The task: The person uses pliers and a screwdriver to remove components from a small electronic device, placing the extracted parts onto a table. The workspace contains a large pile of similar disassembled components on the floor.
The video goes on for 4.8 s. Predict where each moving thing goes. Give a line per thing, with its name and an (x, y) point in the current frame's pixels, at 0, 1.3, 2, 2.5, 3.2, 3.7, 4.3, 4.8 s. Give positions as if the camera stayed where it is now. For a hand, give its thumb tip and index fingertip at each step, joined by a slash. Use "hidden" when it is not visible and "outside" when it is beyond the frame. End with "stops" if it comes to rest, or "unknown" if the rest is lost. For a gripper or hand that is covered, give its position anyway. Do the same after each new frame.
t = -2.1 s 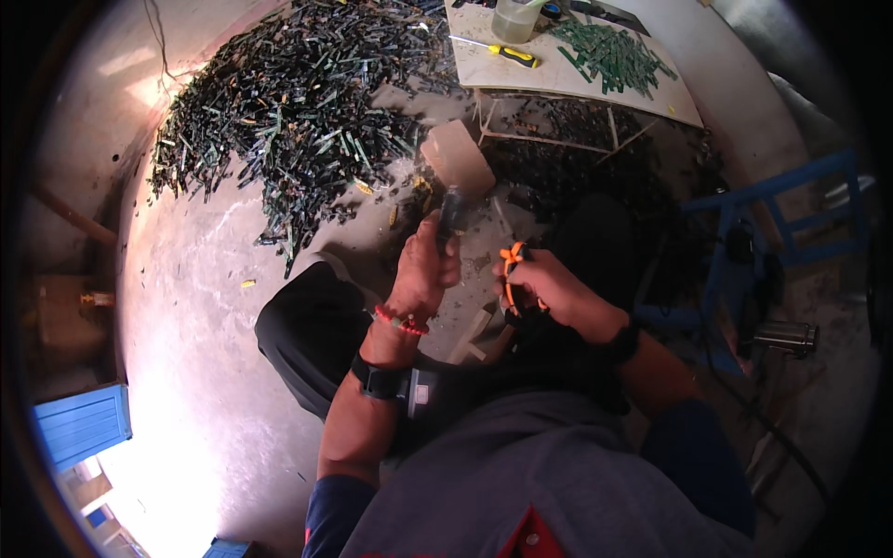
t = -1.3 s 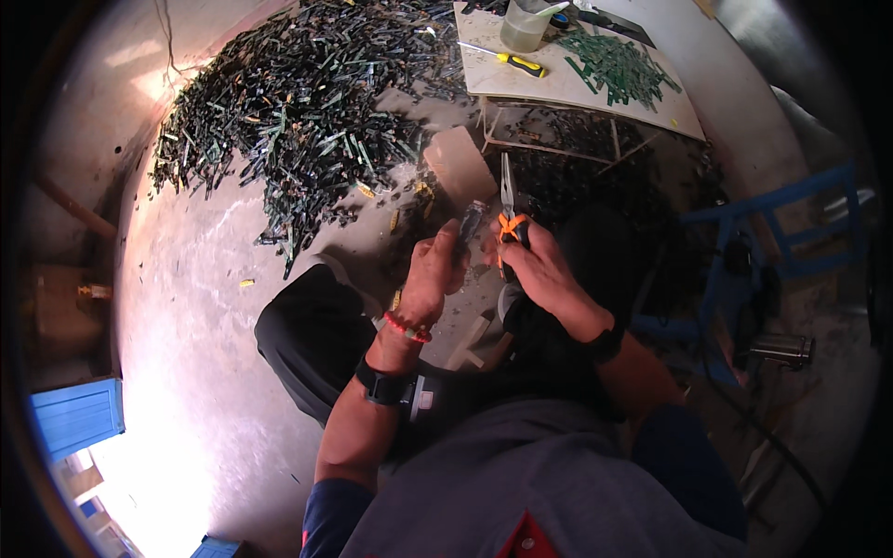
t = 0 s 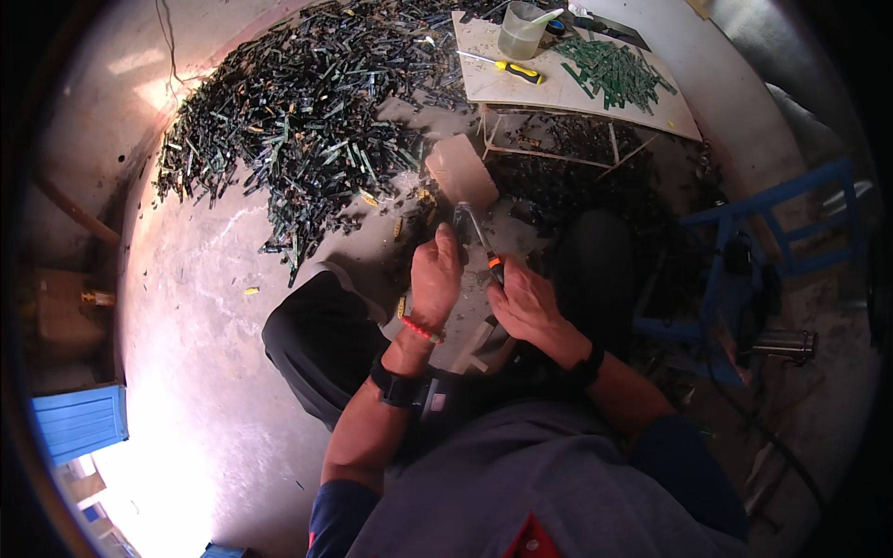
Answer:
orange-handled needle-nose pliers: (494, 259) (487, 252) (481, 249) (496, 256) (486, 253) (489, 251) (479, 256) (495, 240)
small dark electronic device: (459, 227) (455, 222) (438, 225) (444, 224) (446, 220) (447, 221) (450, 225) (443, 233)
right hand: (496, 285)/(501, 264) (489, 278)/(491, 258) (484, 272)/(484, 261) (499, 279)/(500, 252) (489, 280)/(491, 258) (495, 275)/(501, 250) (478, 279)/(483, 265) (503, 258)/(504, 242)

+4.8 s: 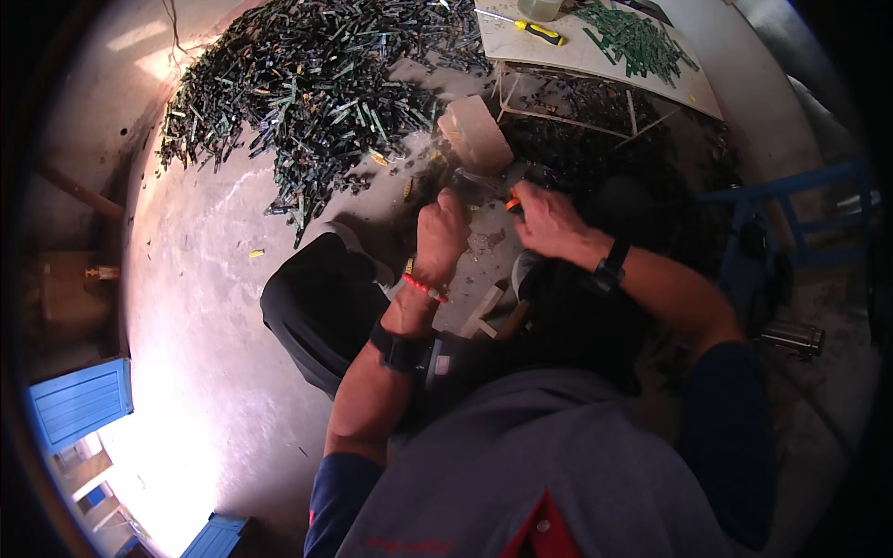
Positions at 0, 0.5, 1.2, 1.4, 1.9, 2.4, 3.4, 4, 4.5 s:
left hand: (454, 195)/(463, 221) (451, 179)/(470, 212) (456, 181)/(467, 220) (455, 180)/(469, 218) (451, 180)/(463, 213) (458, 187)/(455, 214) (445, 176)/(466, 210) (457, 180)/(462, 215) (452, 191)/(460, 216)
right hand: (517, 220)/(519, 204) (512, 237)/(513, 216) (502, 243)/(504, 224) (496, 245)/(499, 227) (507, 224)/(515, 203) (506, 220)/(510, 205) (510, 234)/(514, 206) (500, 229)/(509, 211) (505, 228)/(509, 218)

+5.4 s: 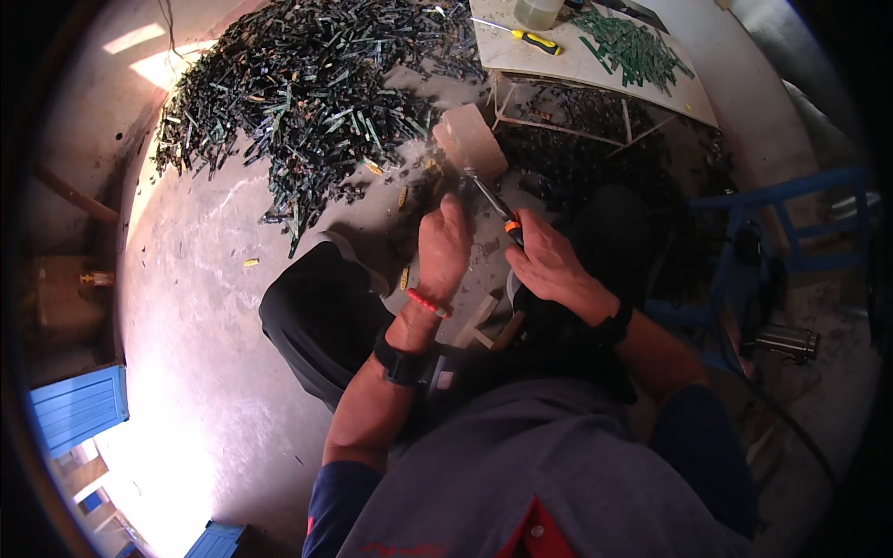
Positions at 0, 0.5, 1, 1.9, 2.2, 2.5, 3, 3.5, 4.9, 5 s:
orange-handled needle-nose pliers: (511, 223) (495, 224) (513, 208) (512, 226) (506, 226) (494, 226) (499, 218) (501, 212) (512, 242) (508, 247)
right hand: (515, 245)/(518, 222) (493, 252)/(498, 236) (520, 225)/(524, 202) (515, 248)/(518, 223) (509, 251)/(514, 226) (495, 257)/(492, 243) (499, 242)/(508, 224) (505, 232)/(514, 209) (519, 261)/(493, 259) (517, 266)/(487, 267)

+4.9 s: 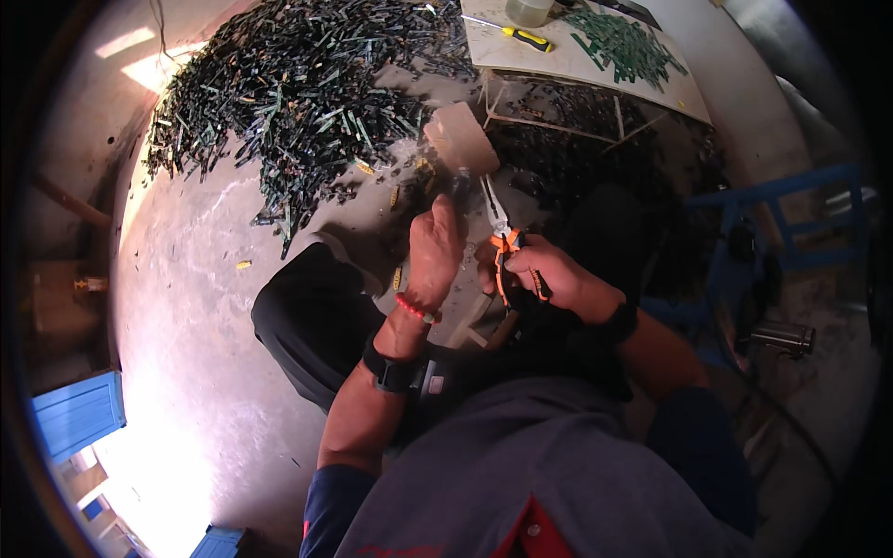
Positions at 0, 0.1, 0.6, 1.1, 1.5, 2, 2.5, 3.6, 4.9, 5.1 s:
left hand: (438, 193)/(455, 242) (438, 194)/(454, 241) (446, 193)/(459, 239) (445, 195)/(459, 240) (449, 198)/(461, 241) (453, 201)/(464, 243) (455, 202)/(465, 247) (462, 220)/(462, 234) (450, 206)/(456, 241) (445, 200)/(456, 240)
right hand: (512, 260)/(486, 258) (511, 264)/(480, 266) (509, 255)/(474, 266) (515, 251)/(482, 268) (516, 241)/(492, 266) (516, 250)/(495, 269) (524, 249)/(499, 273) (525, 245)/(500, 277) (519, 263)/(509, 267) (512, 264)/(501, 267)

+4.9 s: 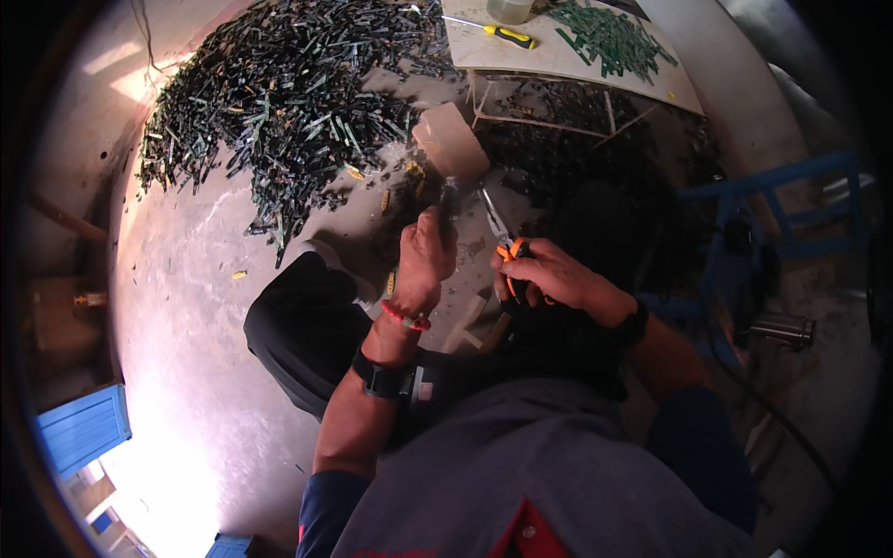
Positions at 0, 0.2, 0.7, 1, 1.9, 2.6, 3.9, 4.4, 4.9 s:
orange-handled needle-nose pliers: (509, 248) (501, 249) (505, 227) (506, 225) (503, 227) (499, 224) (483, 243) (488, 222) (485, 219)
left hand: (435, 211)/(443, 246) (431, 205)/(443, 245) (432, 204)/(450, 247) (433, 205)/(452, 248) (433, 209)/(452, 241) (432, 208)/(452, 241) (416, 196)/(438, 221) stops
right hand: (507, 266)/(497, 270) (500, 267)/(490, 271) (507, 244)/(512, 227) (508, 242)/(516, 216) (507, 246)/(516, 217) (506, 243)/(517, 214) (488, 265)/(468, 260) (501, 252)/(505, 224) (494, 248)/(499, 208)

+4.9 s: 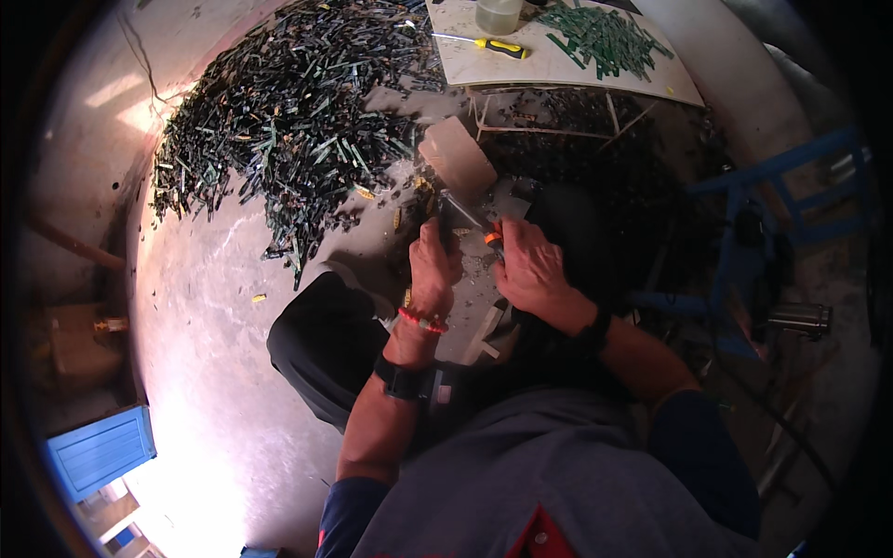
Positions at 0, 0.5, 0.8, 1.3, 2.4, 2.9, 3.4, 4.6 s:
orange-handled needle-nose pliers: (493, 233) (494, 231) (493, 232) (481, 243) (490, 239) (488, 241) (485, 241) (503, 213)
small dark electronic device: (445, 216) (445, 215) (446, 214) (443, 220) (447, 211) (452, 210) (455, 213) (444, 242)
left hand: (428, 217)/(447, 241) (429, 217)/(452, 240) (434, 217)/(453, 243) (436, 222)/(453, 245) (434, 214)/(453, 247) (445, 214)/(451, 244) (452, 218)/(454, 241) (434, 239)/(444, 264)
right hand: (504, 261)/(506, 222) (505, 260)/(510, 218) (506, 259)/(508, 222) (495, 271)/(488, 263) (499, 267)/(501, 241) (494, 270)/(502, 253) (489, 275)/(504, 260) (523, 219)/(512, 203)

